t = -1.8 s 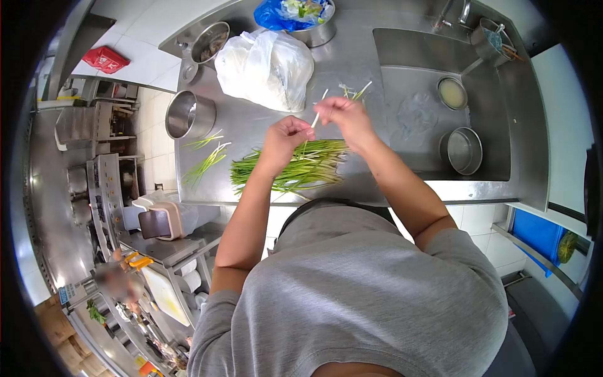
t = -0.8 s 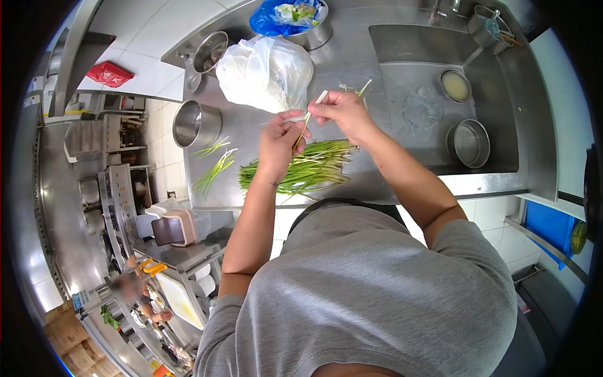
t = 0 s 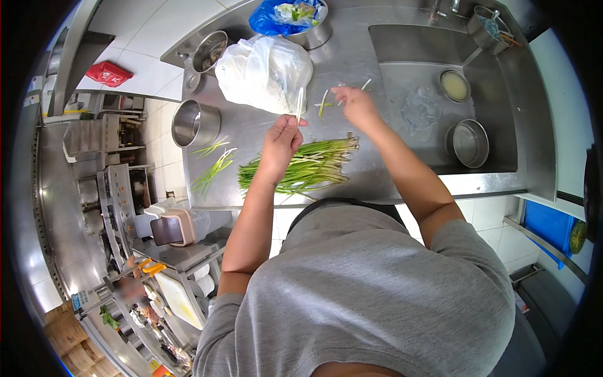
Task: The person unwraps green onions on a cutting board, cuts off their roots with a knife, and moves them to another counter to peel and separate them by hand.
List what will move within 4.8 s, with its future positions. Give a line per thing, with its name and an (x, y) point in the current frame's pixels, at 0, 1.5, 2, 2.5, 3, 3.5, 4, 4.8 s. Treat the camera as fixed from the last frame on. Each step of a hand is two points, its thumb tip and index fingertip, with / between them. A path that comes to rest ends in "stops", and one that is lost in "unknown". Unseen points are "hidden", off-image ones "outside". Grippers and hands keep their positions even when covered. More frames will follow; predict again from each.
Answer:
few thin green onions: (298, 121) (232, 167) (199, 165) (173, 167) (212, 163) hidden hidden hidden
left hand: (295, 120)/(305, 127) (220, 154)/(230, 147) (176, 165)/(179, 158) (173, 164)/(175, 159) (224, 161)/(215, 141) (286, 182)/(276, 152) (325, 148)/(320, 132) (298, 132)/(296, 135)
right hand: (332, 98)/(335, 94) (293, 116)/(303, 98) (257, 182)/(257, 178) (262, 186)/(262, 168) (332, 180)/(337, 168) (356, 171)/(360, 161) (338, 138)/(337, 133) (367, 88)/(364, 81)

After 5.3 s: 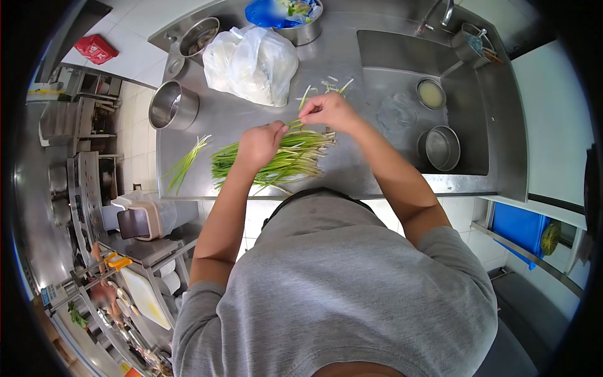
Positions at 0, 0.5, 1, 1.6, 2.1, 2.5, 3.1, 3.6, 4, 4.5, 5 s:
small handful of green onions: (282, 130) (261, 128) (273, 126) (251, 136) (256, 136) (263, 136) (250, 136) (260, 137) (239, 139) (263, 129) (268, 128)
left hand: (286, 129)/(279, 131) (261, 129)/(257, 135) (275, 127)/(270, 133) (252, 136)/(247, 142) (256, 138)/(251, 145) (263, 136)/(257, 143) (249, 136)/(246, 144) (260, 140)/(253, 145) (238, 140)/(236, 146) (264, 133)/(273, 138) (264, 130)/(277, 139)
right hand: (303, 120)/(302, 117) (315, 108)/(316, 93) (290, 112)/(291, 102) (329, 79)/(330, 70) (300, 114)/(296, 104) (291, 126)/(288, 120) (291, 127)/(287, 115) (284, 134)/(283, 128) (314, 104)/(311, 95) (276, 109)/(276, 105) (281, 112)/(278, 100)

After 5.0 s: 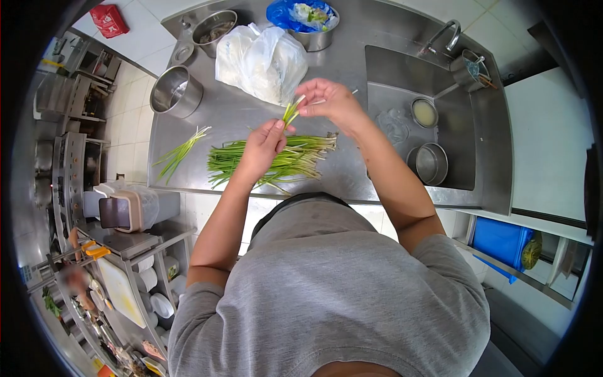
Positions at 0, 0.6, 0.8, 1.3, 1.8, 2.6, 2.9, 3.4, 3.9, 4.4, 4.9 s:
small handful of green onions: (285, 121) (286, 122) (286, 119) (265, 113) (280, 117) (279, 126) (256, 121) (273, 126) (268, 124) (273, 124) (243, 108)
left hand: (281, 121)/(291, 133) (282, 124)/(284, 134) (285, 121)/(284, 134) (264, 115)/(276, 116) (280, 124)/(284, 125) (279, 131)/(277, 125) (254, 127)/(256, 130) (270, 128)/(270, 134) (266, 127)/(266, 134) (270, 127)/(268, 131) (245, 108)/(255, 105)
right hand: (302, 106)/(300, 95) (299, 111)/(294, 103) (298, 104)/(298, 98) (315, 97)/(315, 85) (301, 97)/(299, 94) (300, 112)/(301, 110) (334, 79)/(334, 68) (302, 116)/(303, 114) (303, 104)/(302, 103) (299, 122)/(296, 118) (302, 102)/(304, 80)

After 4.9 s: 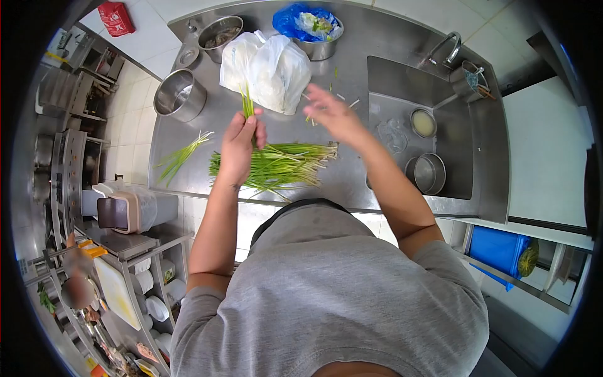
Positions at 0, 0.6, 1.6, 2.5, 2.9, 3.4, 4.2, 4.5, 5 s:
small handful of green onions: (250, 115) (217, 118) (184, 150) hidden hidden hidden hidden hidden hidden
left hand: (251, 115)/(261, 112) (175, 106)/(179, 101) (192, 150)/(187, 146) (249, 145)/(250, 142) (281, 153)/(281, 151) (285, 144)/(284, 143) (290, 142)/(284, 119) (229, 145)/(227, 121) (227, 159)/(228, 140)
right hand: (306, 111)/(309, 90) (303, 142)/(299, 140) (318, 145)/(318, 143) (317, 150)/(318, 147) (328, 159)/(331, 156) (296, 147)/(296, 140) (294, 142)/(291, 140) (304, 125)/(303, 124) (288, 155)/(289, 152)

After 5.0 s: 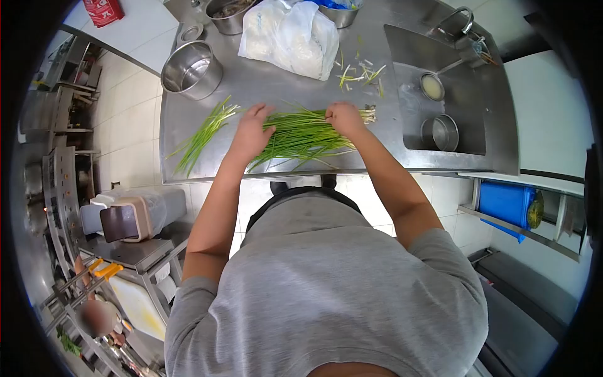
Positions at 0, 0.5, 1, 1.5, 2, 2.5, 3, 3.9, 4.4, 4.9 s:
single green onion: hidden hidden hidden (328, 100) (325, 90) (337, 92) (328, 89) (301, 117) (218, 117) (177, 134)
left hand: (272, 128)/(271, 107) (291, 117)/(295, 99) (313, 112)/(319, 106) (342, 98)/(337, 99) (331, 92)/(334, 100) (339, 95)/(339, 102) (332, 90)/(335, 95) (293, 101)/(303, 103) (191, 102)/(197, 100) (147, 118)/(151, 116)
right hand: (329, 120)/(330, 118) (343, 92)/(342, 88) (333, 117)/(334, 115) (347, 94)/(344, 93) (355, 75)/(352, 65) (352, 78)/(347, 76) (348, 86)/(338, 81) (305, 103)/(299, 98) (235, 132)/(235, 131) (217, 145)/(217, 143)

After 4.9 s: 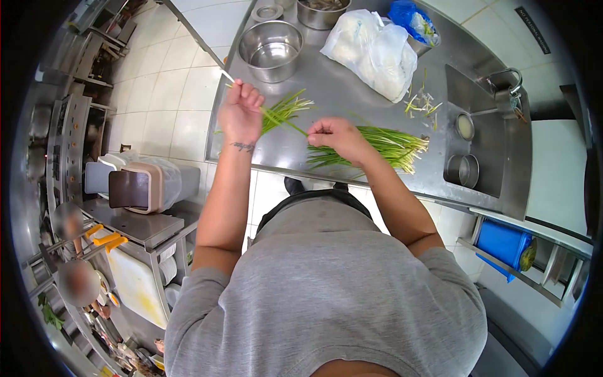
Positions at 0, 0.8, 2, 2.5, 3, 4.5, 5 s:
left hand: (235, 82)/(242, 82) (329, 124)/(330, 97) (284, 108)/(287, 103) (285, 109)/(287, 104) (404, 139)/(410, 122) (422, 116)/(416, 119) (424, 117)/(417, 123)
right hand: (310, 139)/(308, 136) (430, 142)/(431, 138) (380, 142)/(383, 131) (384, 139)/(386, 129) (424, 140)/(424, 134) (440, 112)/(441, 106) (459, 106)/(455, 107)

